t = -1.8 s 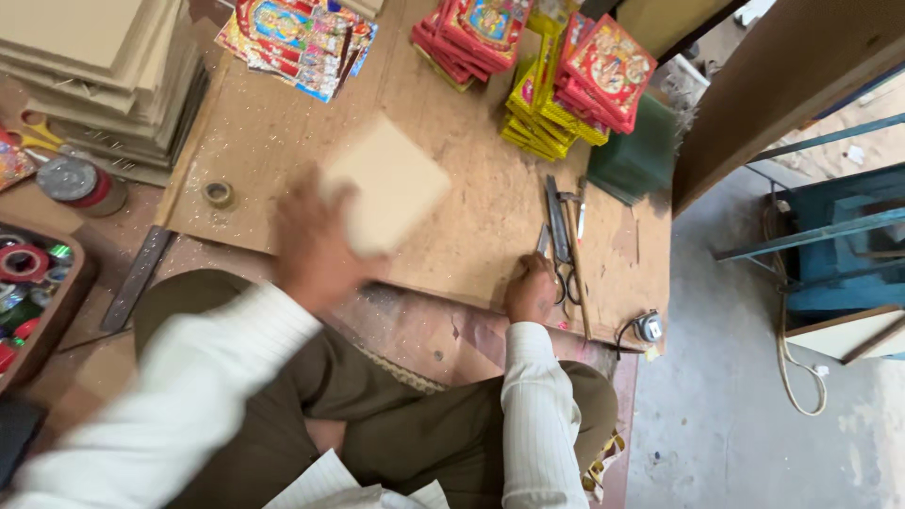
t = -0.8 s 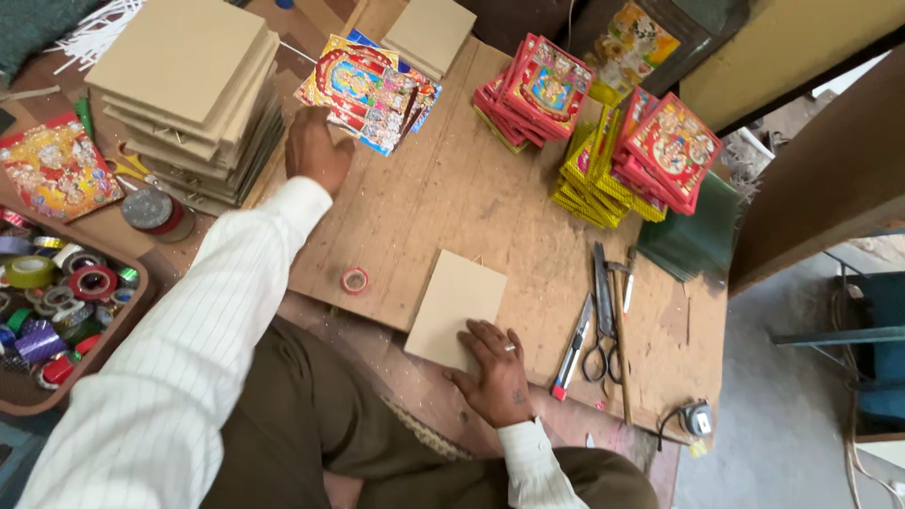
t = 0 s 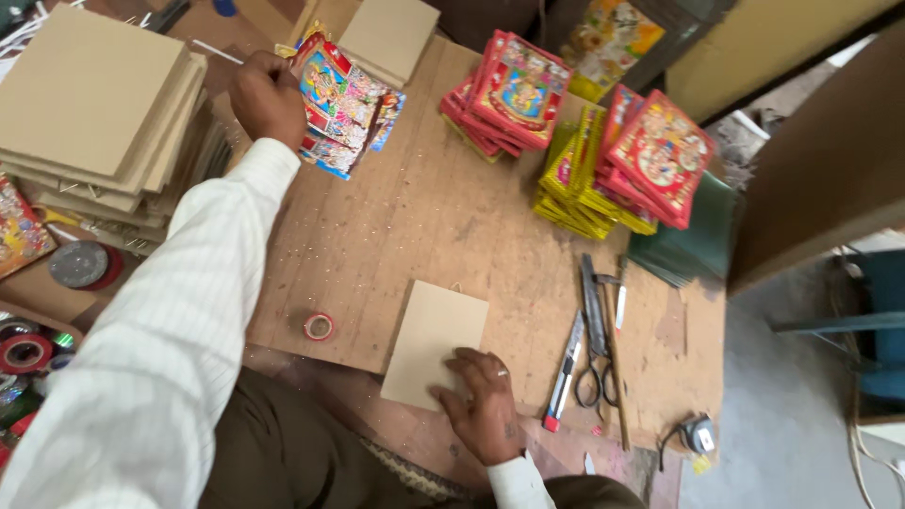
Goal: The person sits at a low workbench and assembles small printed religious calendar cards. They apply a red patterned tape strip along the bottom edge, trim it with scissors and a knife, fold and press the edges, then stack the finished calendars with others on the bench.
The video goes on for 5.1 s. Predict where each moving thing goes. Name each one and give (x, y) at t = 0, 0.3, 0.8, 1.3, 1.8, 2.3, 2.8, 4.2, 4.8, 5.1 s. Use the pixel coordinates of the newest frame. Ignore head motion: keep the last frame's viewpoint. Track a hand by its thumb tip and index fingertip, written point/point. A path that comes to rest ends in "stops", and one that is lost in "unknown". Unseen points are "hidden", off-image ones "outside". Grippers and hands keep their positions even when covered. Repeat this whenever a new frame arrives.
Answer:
printed deity picture card: (334, 99) (452, 158) (548, 282) (450, 335) (437, 343) (436, 341) (437, 339) (438, 320) stops
left hand: (296, 72)/(292, 71) (422, 138)/(425, 131) (544, 242)/(546, 243) (429, 318)/(424, 269) (394, 401)/(398, 360) (391, 395)/(395, 366) (396, 394)/(396, 366) (374, 361)/(365, 340) (420, 375)/(426, 345) (394, 381)/(402, 348)
right hand: (440, 388)/(453, 367) (500, 328)/(513, 331) (567, 340)/(600, 315) (475, 347)/(476, 343) (442, 409)/(466, 370) (443, 409)/(458, 374) (453, 398)/(462, 365) (729, 333)/(734, 303) (467, 419)/(469, 391) (441, 415)/(472, 375)

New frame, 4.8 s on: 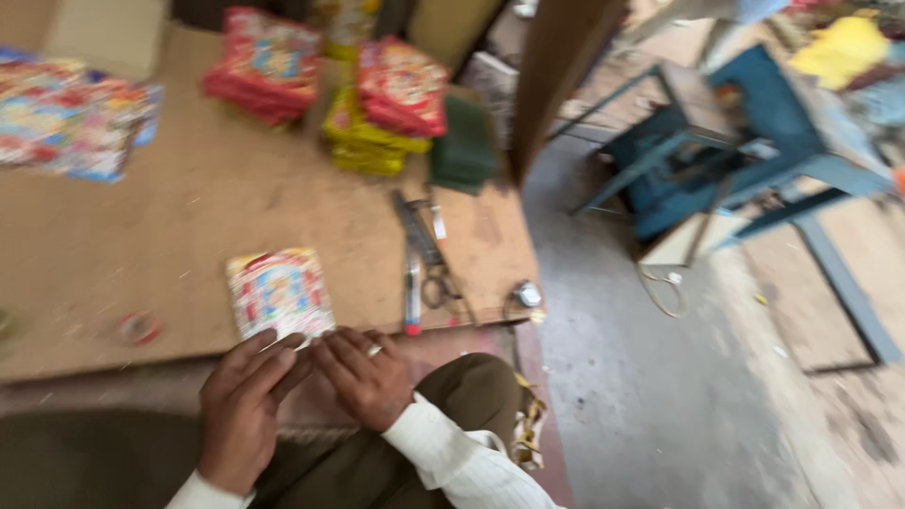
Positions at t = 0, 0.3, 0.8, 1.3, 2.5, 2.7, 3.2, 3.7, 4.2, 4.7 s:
printed deity picture card: (281, 297) (281, 297) (281, 297) (278, 304) (279, 304) (278, 304) (278, 302) (278, 305) (293, 304) (287, 317)
clear cover sheet: hidden (285, 322) (282, 310) (280, 306) (281, 304) (279, 303) (280, 302) (279, 305) (294, 304) (286, 317)
left hand: (276, 356)/(276, 331) (259, 380)/(258, 348) (259, 356)/(243, 324) (258, 374)/(241, 332) (241, 304)/(235, 281) (243, 314)/(230, 284) (257, 371)/(253, 349) (255, 374)/(252, 355) (284, 297)/(277, 266) (303, 288)/(301, 254)
right hand: (332, 369)/(320, 342) (318, 387)/(334, 340) (318, 358)/(323, 324) (324, 359)/(326, 326) (321, 294)/(308, 275) (320, 303)/(324, 269) (325, 355)/(323, 330) (326, 356)/(323, 333) (316, 358)/(318, 332) (317, 362)/(316, 337)

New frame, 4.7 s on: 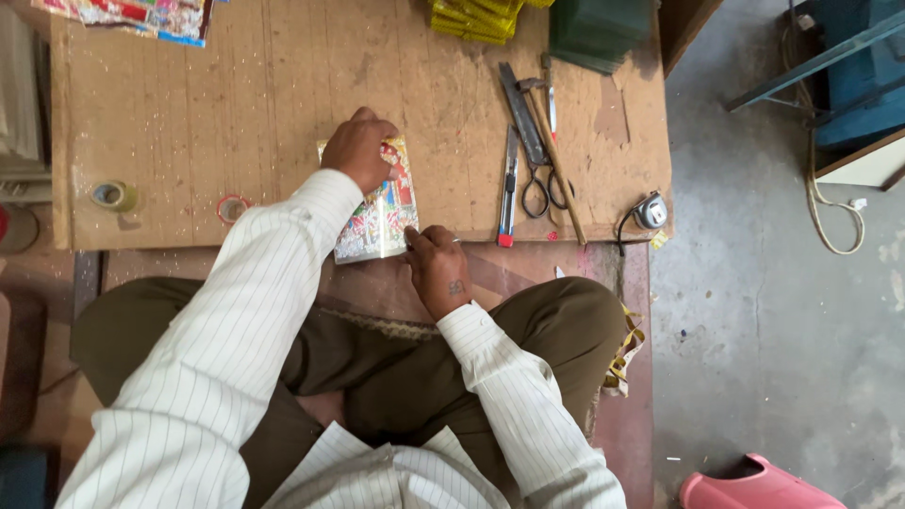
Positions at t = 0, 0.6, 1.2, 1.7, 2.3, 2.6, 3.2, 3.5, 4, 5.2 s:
printed deity picture card: (379, 206) (367, 192) stops
clear cover sheet: (379, 206) (366, 193) stops
red patterned tape roll: (232, 209) (232, 209) (232, 209) (275, 212) (372, 282) (375, 284) (374, 298) (331, 289) (320, 277) (315, 280)
left hand: (396, 175)/(396, 136) (349, 266)/(347, 241) (338, 252)/(328, 236) (293, 228)/(283, 218) (376, 299)/(373, 282) (376, 301)/(372, 284) (385, 311)/(374, 297) (361, 289)/(347, 286) (351, 269)/(333, 267) (350, 268)/(343, 267)
right hand: (408, 256)/(408, 231) (406, 250)/(411, 225) (412, 244)/(411, 219) (426, 254)/(431, 220) (388, 295)/(379, 263) (400, 291)/(396, 267) (396, 294)/(394, 288) (421, 259)/(423, 259) (438, 247)/(439, 251) (435, 247)/(438, 253)

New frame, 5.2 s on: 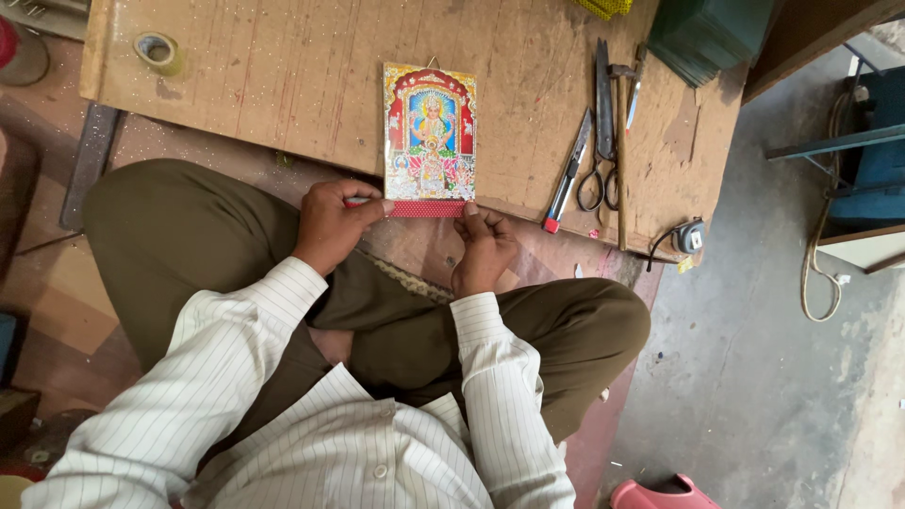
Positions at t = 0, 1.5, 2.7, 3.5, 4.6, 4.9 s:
printed deity picture card: (430, 133) (430, 133) (430, 143) (431, 149) (434, 160) (485, 186)
clear cover sheet: (430, 133) (430, 133) (430, 143) (431, 149) (434, 160) (485, 186)
red patterned tape roll: (353, 205) (374, 227) hidden hidden hidden hidden
left hand: (389, 204)/(379, 200) (394, 210)/(389, 213) (417, 214)/(410, 175) (418, 225)/(409, 187) (403, 197)/(414, 181) (461, 196)/(485, 124)
right hand: (474, 206)/(475, 213) (456, 238)/(457, 206) (444, 218)/(459, 193) (447, 227)/(460, 200) (420, 212)/(427, 208) (498, 223)/(506, 206)

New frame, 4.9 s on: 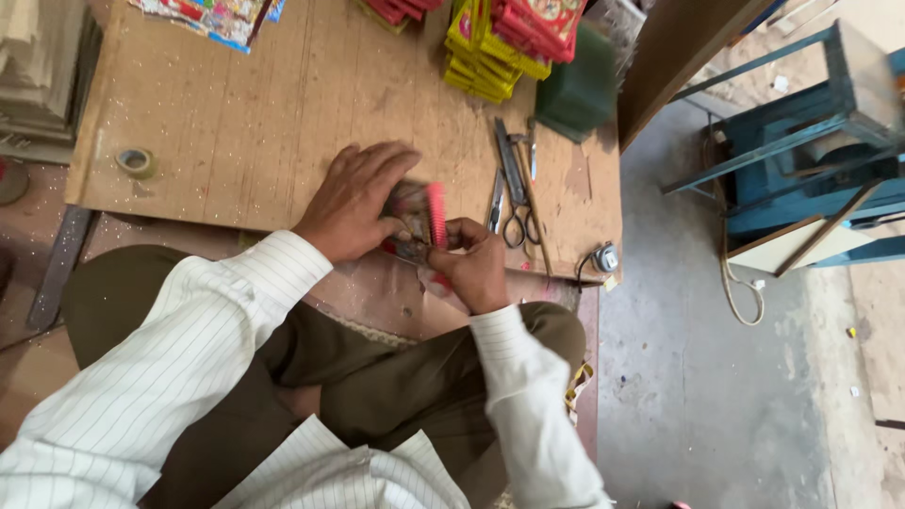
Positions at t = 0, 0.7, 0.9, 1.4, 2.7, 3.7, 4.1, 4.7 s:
printed deity picture card: (413, 219) (391, 201) (380, 198) (380, 200) (398, 186) (357, 220) stops
clear cover sheet: (413, 219) (391, 201) (388, 201) (380, 200) (398, 186) (357, 220) stops
red patterned tape roll: hidden hidden (452, 215) hidden hidden (391, 282) (385, 281) (284, 257)
left hand: (396, 231)/(404, 171) (381, 168)/(368, 179) (378, 165)/(375, 176) (357, 143)/(371, 166) (344, 169)/(328, 146) (368, 281)/(365, 267) (373, 300)/(377, 289) (299, 261)/(273, 260)
right hand: (432, 252)/(436, 237) (415, 204)/(418, 176) (396, 210)/(393, 176) (406, 195)/(392, 171) (449, 197)/(453, 202) (407, 250)/(395, 250) (406, 252)/(399, 254) (411, 252)/(403, 252)

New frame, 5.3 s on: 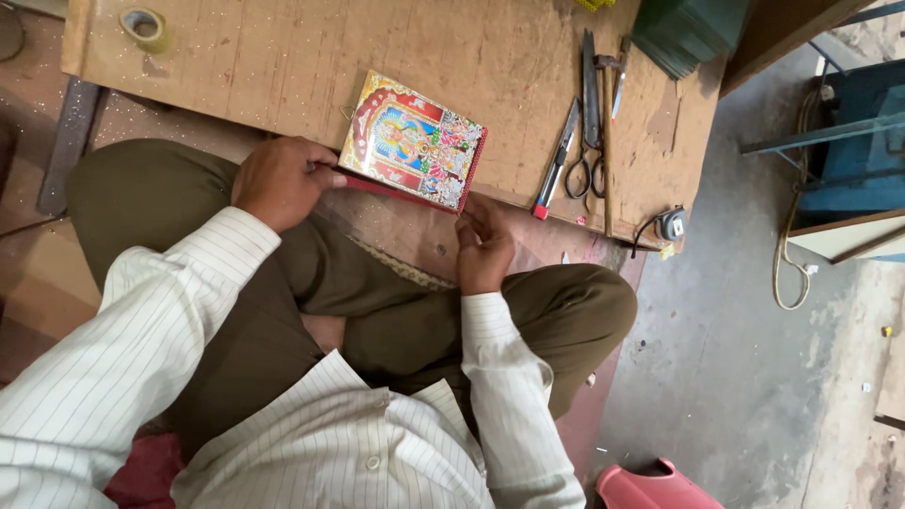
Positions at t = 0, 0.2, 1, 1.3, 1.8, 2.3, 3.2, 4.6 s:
printed deity picture card: (413, 141) (413, 141) (413, 141) (413, 141) (414, 142) (402, 151) (412, 145) (449, 149)
clear cover sheet: (413, 141) (413, 141) (413, 141) (413, 141) (414, 142) (402, 151) (412, 145) (449, 149)
left hand: (340, 180)/(334, 165) (341, 177)/(335, 165) (343, 171)/(334, 167) (345, 172)/(334, 168) (347, 176)/(338, 176) (351, 178)/(345, 186) (349, 181)/(344, 182) (403, 228)/(405, 227)
right hand: (462, 220)/(474, 197) (455, 217)/(465, 201) (459, 211)/(464, 206) (460, 210)/(469, 203) (452, 184)/(474, 161) (403, 151)/(408, 93) (395, 168)/(400, 123) (435, 193)/(442, 187)

